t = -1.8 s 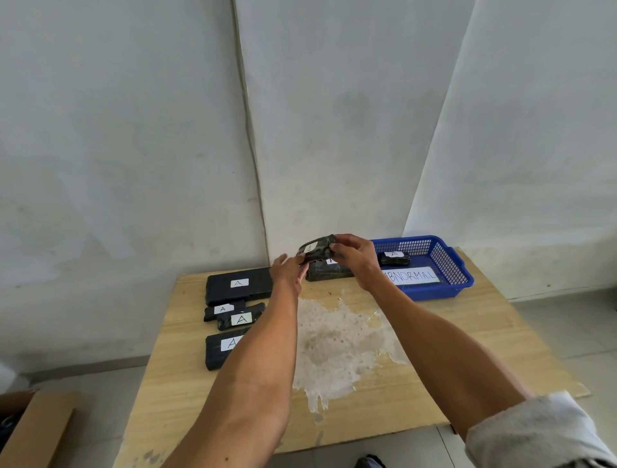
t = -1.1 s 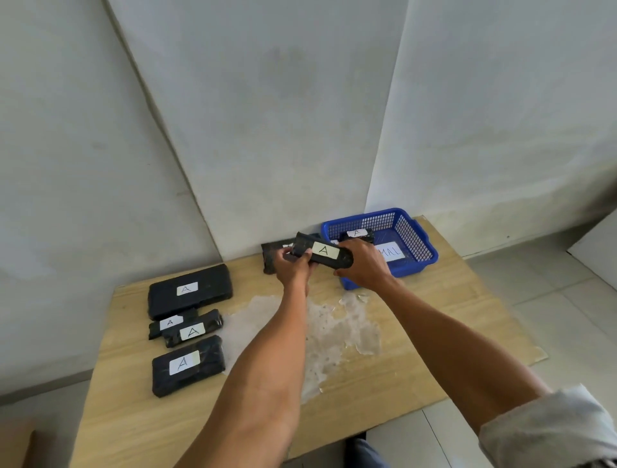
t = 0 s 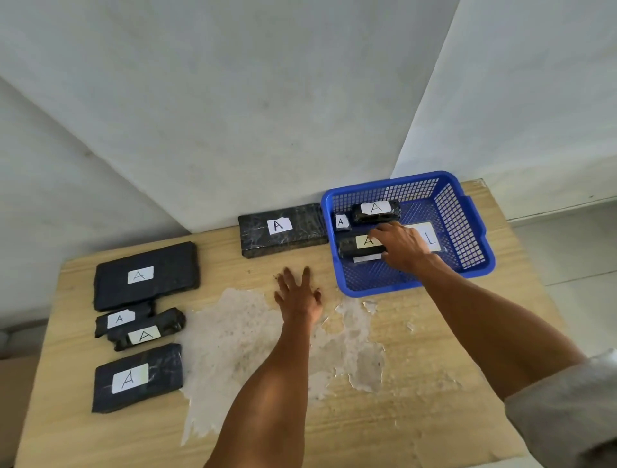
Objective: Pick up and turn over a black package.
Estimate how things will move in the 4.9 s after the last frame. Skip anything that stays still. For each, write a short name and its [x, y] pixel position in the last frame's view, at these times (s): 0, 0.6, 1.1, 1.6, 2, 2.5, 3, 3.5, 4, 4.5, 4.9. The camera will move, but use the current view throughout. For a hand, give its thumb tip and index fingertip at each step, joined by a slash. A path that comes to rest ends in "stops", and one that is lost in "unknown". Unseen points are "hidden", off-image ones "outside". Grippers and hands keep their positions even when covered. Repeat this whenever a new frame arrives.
slim black package with yellowish A label: [364, 243] [363, 238] [363, 239] [362, 238] [363, 238] [379, 231] stops
medium flat black package with A label: [138, 377] [138, 377] [138, 377] [138, 377] [138, 377] [138, 377] [141, 377] [202, 385] [171, 328] [159, 318] [142, 336]
left hand: [317, 290]/[305, 267] [312, 284]/[298, 264] [312, 283]/[297, 263] [312, 283]/[297, 262] [311, 286]/[296, 265] [255, 348]/[247, 322] [121, 392]/[100, 397] [174, 412]/[162, 401] [119, 379]/[101, 352] [93, 373]/[71, 352] [15, 342]/[25, 378]
right hand: [387, 252]/[371, 235] [371, 254]/[372, 238] [368, 254]/[373, 241] [367, 253]/[371, 239] [363, 251]/[367, 235] [292, 273]/[281, 263] [244, 369]/[250, 337] [216, 384]/[236, 369] [197, 327]/[227, 312] [178, 328]/[223, 299] [176, 406]/[204, 313]

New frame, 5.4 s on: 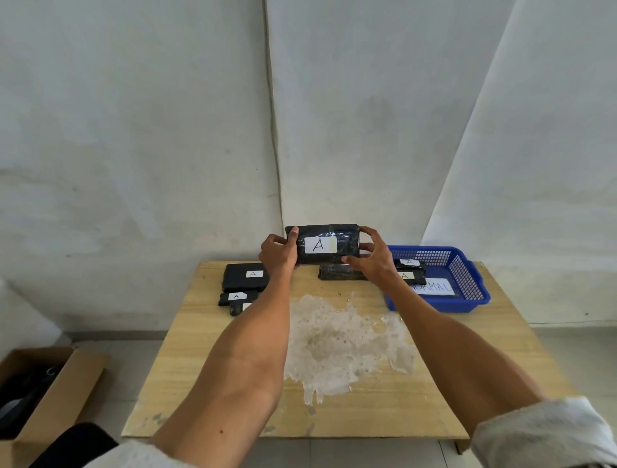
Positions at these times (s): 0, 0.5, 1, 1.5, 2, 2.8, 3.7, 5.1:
medium flat black package with A label: [323, 244] [339, 242] [335, 240] [331, 236] [333, 237] [332, 245] [334, 248] [338, 238]
left hand: [295, 227]/[289, 244] [315, 235]/[307, 244] [313, 239]/[306, 239] [306, 231]/[299, 237] [313, 249]/[313, 238] [310, 237]/[308, 247] [313, 239]/[312, 247] [313, 236]/[308, 238]
right hand: [343, 261]/[360, 229] [367, 224]/[373, 226] [360, 229]/[369, 220] [354, 231]/[364, 215] [354, 233]/[362, 234] [350, 244]/[361, 233] [359, 242]/[365, 234] [359, 240]/[367, 231]

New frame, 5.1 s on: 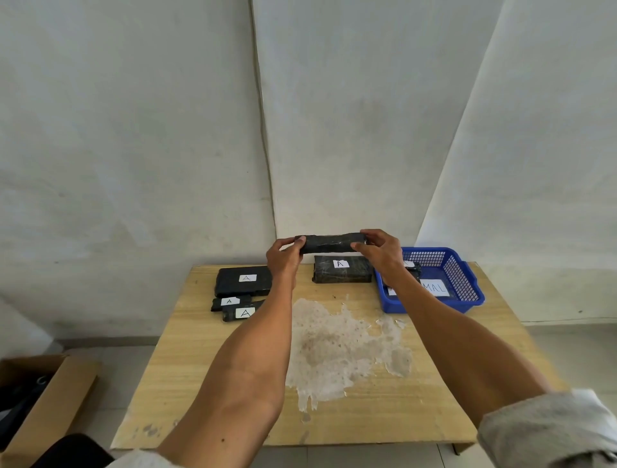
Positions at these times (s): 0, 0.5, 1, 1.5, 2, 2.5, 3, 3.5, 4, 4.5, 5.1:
medium flat black package with A label: [330, 242] [329, 250] [334, 255] [332, 257] [331, 253] [334, 246] [333, 242] [341, 237] [338, 239] [338, 239] [334, 236]
left hand: [304, 241]/[299, 242] [318, 241]/[306, 232] [328, 246]/[319, 229] [320, 243]/[320, 241] [318, 240]/[318, 237] [318, 234]/[313, 228] [320, 244]/[307, 244] [337, 237]/[325, 231] [336, 241]/[324, 235] [335, 239]/[322, 234] [318, 244]/[308, 235]
right hand: [351, 244]/[360, 235] [344, 264]/[357, 247] [336, 259]/[348, 233] [334, 259]/[344, 237] [334, 255]/[342, 232] [337, 249]/[352, 230] [355, 239]/[362, 224] [359, 221]/[358, 209] [358, 227]/[356, 211] [357, 235]/[354, 215] [359, 243]/[368, 224]

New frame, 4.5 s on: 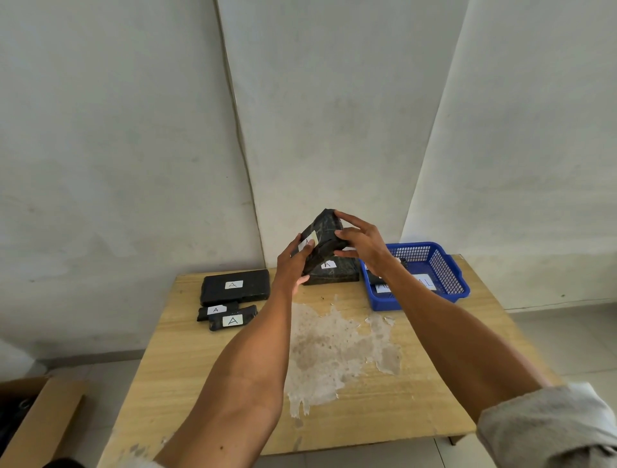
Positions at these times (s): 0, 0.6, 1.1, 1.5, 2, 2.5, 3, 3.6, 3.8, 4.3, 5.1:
medium flat black package with A label: [320, 241] [316, 238] [314, 242] [314, 246] [321, 278] [330, 288] [335, 286] stops
slim crinkled black package with A label: [233, 319] [233, 319] [233, 319] [233, 319] [233, 319] [233, 319] [233, 319] [233, 319] [233, 319] [237, 320] [273, 262]
left hand: [316, 242]/[304, 237] [300, 247]/[289, 239] [298, 248]/[283, 239] [291, 255]/[279, 246] [301, 288]/[291, 279] [317, 295]/[313, 289] [327, 293]/[318, 286] [290, 343]/[286, 323] [260, 352]/[261, 336] [221, 328]/[214, 323] [255, 265]/[246, 259]
right hand: [337, 236]/[334, 216] [341, 244]/[349, 224] [334, 251]/[347, 232] [335, 251]/[347, 237] [333, 289]/[349, 267] [340, 300]/[345, 288] [342, 302]/[347, 285] [327, 329]/[339, 316] [304, 334]/[319, 319] [244, 325]/[259, 307] [291, 251]/[295, 256]

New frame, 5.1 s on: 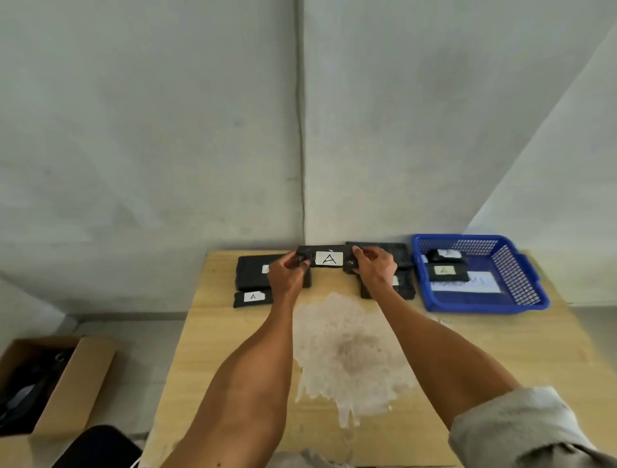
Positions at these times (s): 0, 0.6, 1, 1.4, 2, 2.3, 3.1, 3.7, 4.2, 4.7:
slim crinkled black package with A label: [328, 257] [356, 241] [363, 241] [368, 237] stops
left hand: [310, 263]/[298, 252] [335, 231]/[327, 233] [341, 236]/[332, 233] [347, 237]/[338, 232] [343, 234]/[334, 237] [346, 233]/[336, 231] [347, 240]/[345, 233] [347, 232]/[336, 226] [348, 239]/[334, 232] [344, 233]/[339, 228]
right hand: [354, 248]/[357, 254] [377, 254]/[389, 244] [382, 252]/[397, 239] [399, 238]/[406, 237] [393, 243]/[403, 235] [395, 242]/[409, 231] [399, 233]/[409, 236] [394, 245]/[408, 232] [406, 231]/[412, 236] [395, 242]/[405, 239]

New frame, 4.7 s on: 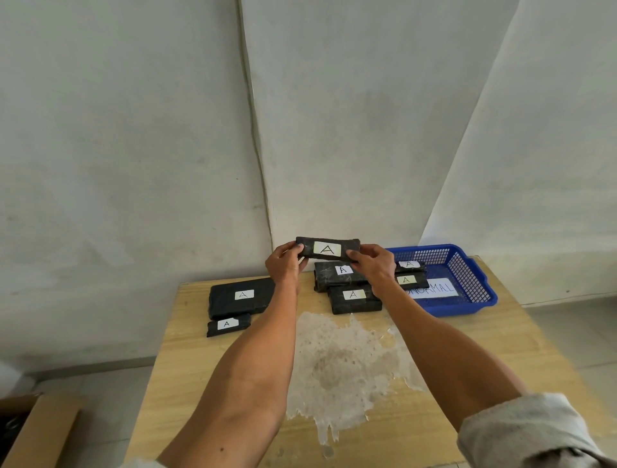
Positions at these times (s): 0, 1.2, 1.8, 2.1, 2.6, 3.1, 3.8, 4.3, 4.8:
slim crinkled black package with A label: [328, 249] [348, 249] [338, 250] [341, 244] [335, 244] [336, 247] [339, 249] [355, 269] [401, 276]
left hand: [303, 249]/[299, 245] [338, 241]/[335, 241] [326, 241]/[315, 238] [311, 247]/[312, 246] [321, 256]/[317, 258] [324, 261]/[321, 253] [323, 253]/[315, 253] [337, 273]/[330, 268] [384, 278]/[378, 272]
right hand: [348, 252]/[358, 250] [342, 261]/[353, 248] [343, 261]/[355, 247] [352, 244]/[368, 232] [351, 233]/[357, 225] [351, 241]/[351, 234] [368, 240]/[363, 237] [367, 282]/[378, 263] [413, 285]/[404, 265]

